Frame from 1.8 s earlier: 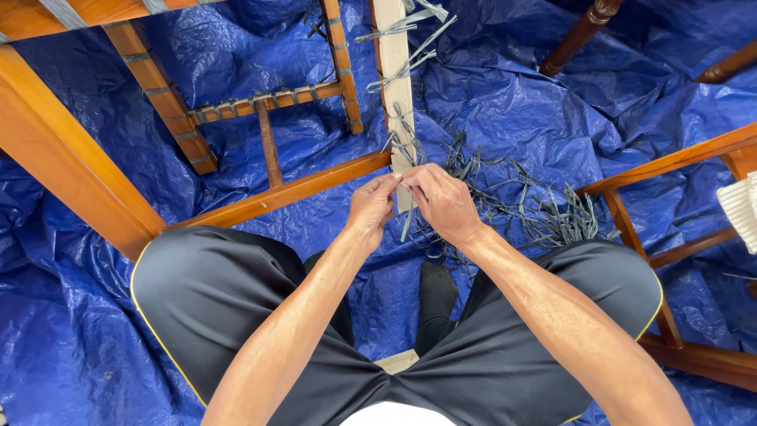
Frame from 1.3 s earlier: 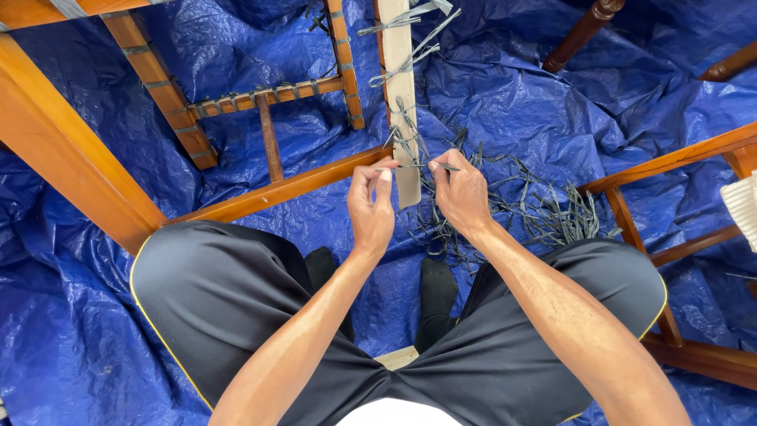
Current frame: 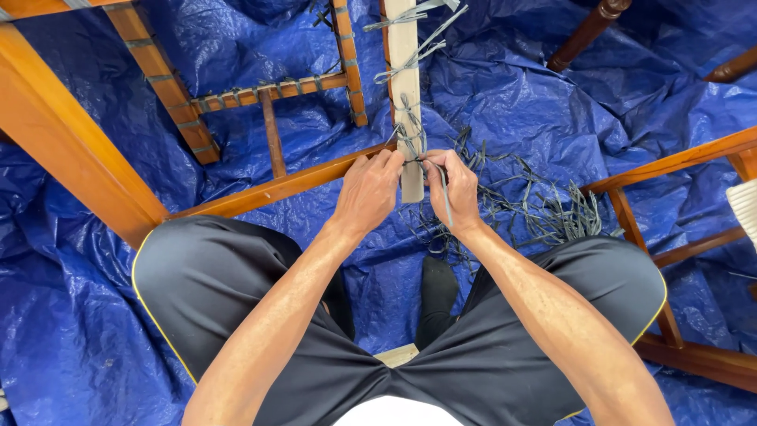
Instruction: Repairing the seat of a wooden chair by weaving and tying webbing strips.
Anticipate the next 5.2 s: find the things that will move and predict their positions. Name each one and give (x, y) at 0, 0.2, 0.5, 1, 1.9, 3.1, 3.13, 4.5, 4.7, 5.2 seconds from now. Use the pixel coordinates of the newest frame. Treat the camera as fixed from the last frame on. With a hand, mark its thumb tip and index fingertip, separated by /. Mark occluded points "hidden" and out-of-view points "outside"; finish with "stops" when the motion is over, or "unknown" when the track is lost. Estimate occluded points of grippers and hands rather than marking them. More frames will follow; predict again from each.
left hand: (395, 169)/(398, 163) (399, 177)/(397, 174) (409, 185)/(403, 182) (404, 157)/(403, 153) (410, 172)/(404, 168) (404, 165)/(402, 161) (403, 165)/(400, 161) (394, 156)/(392, 150) (393, 154)/(395, 146) (394, 154)/(396, 141)
right hand: (428, 159)/(429, 160) (422, 161)/(425, 162) (413, 162)/(420, 162) (415, 167)/(416, 164) (416, 168)/(420, 161) (420, 166)/(425, 161) (421, 166)/(425, 161) (429, 174)/(434, 169) (431, 183)/(436, 175) (468, 167)/(472, 157)

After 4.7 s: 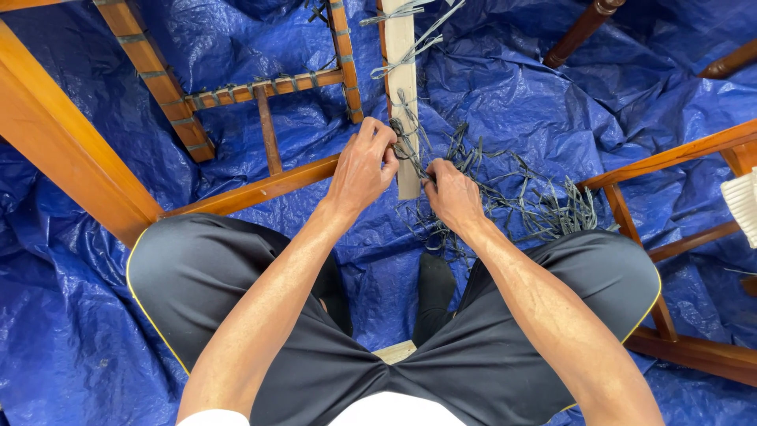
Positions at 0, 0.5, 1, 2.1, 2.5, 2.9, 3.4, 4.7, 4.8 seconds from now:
gray plastic tie strip: hidden hidden hidden hidden (484, 181) (509, 160) (446, 133) (414, 157) (413, 156)
left hand: (389, 151)/(391, 143) (390, 151)/(392, 138) (387, 143)/(389, 131) (389, 145)/(393, 138) (390, 141)/(393, 135) (395, 145)/(400, 134) (461, 148)/(473, 142) (385, 168)/(387, 139) (389, 171)/(391, 145)
right hand: (428, 180)/(433, 171) (465, 163)/(469, 154) (504, 176)/(496, 177) (456, 200)/(456, 190) (484, 177)/(489, 171) (516, 146)/(516, 147) (449, 141)/(444, 124) (440, 152)/(427, 153) (435, 154)/(425, 157)

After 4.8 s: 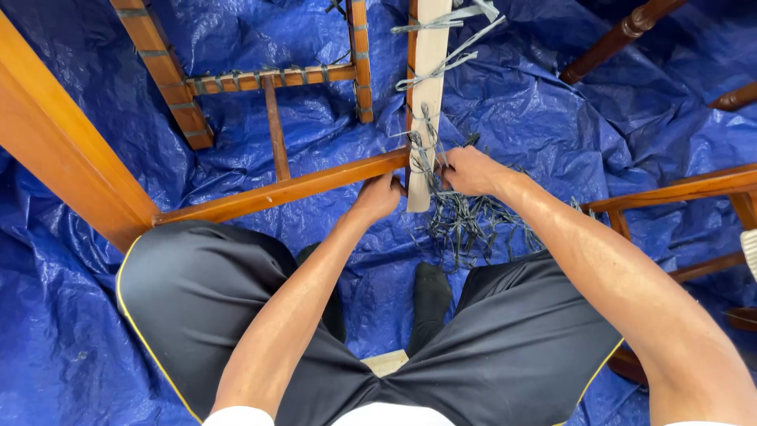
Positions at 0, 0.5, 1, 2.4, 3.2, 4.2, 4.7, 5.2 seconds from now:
gray plastic tie strip: (423, 170) (420, 173) (422, 202) (420, 202) (425, 194) (425, 185) (429, 188) (428, 191)
left hand: (396, 183)/(401, 156) (384, 177)/(380, 171) (405, 199)/(395, 204) (417, 190)/(418, 189) (413, 191)/(417, 197) (387, 168)/(393, 169) (423, 190)/(417, 194) (421, 186)/(426, 192)
right hand: (448, 172)/(436, 173) (460, 175)/(457, 174) (460, 207)/(440, 202) (429, 214)/(424, 207) (437, 202)/(443, 199) (446, 187)/(452, 193) (441, 188)/(443, 193) (434, 195)/(432, 199)

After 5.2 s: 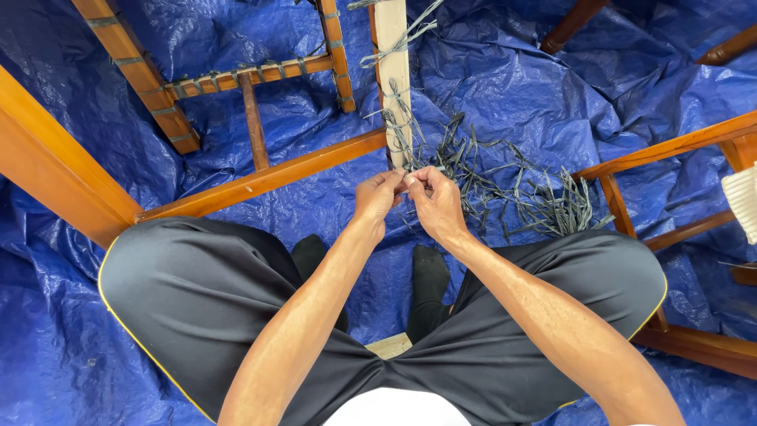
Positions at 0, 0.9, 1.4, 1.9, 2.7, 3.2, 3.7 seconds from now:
left hand: (399, 170)/(405, 176) (401, 173)/(405, 181) (401, 176)/(401, 181) (406, 179)/(402, 172) (402, 167)/(399, 166) (391, 162)/(388, 162) (391, 184)/(386, 178)
right hand: (410, 177)/(409, 181) (412, 177)/(412, 179) (410, 173)/(405, 183) (413, 168)/(407, 182) (418, 162)/(410, 177) (429, 162)/(423, 175) (429, 171)/(446, 158)

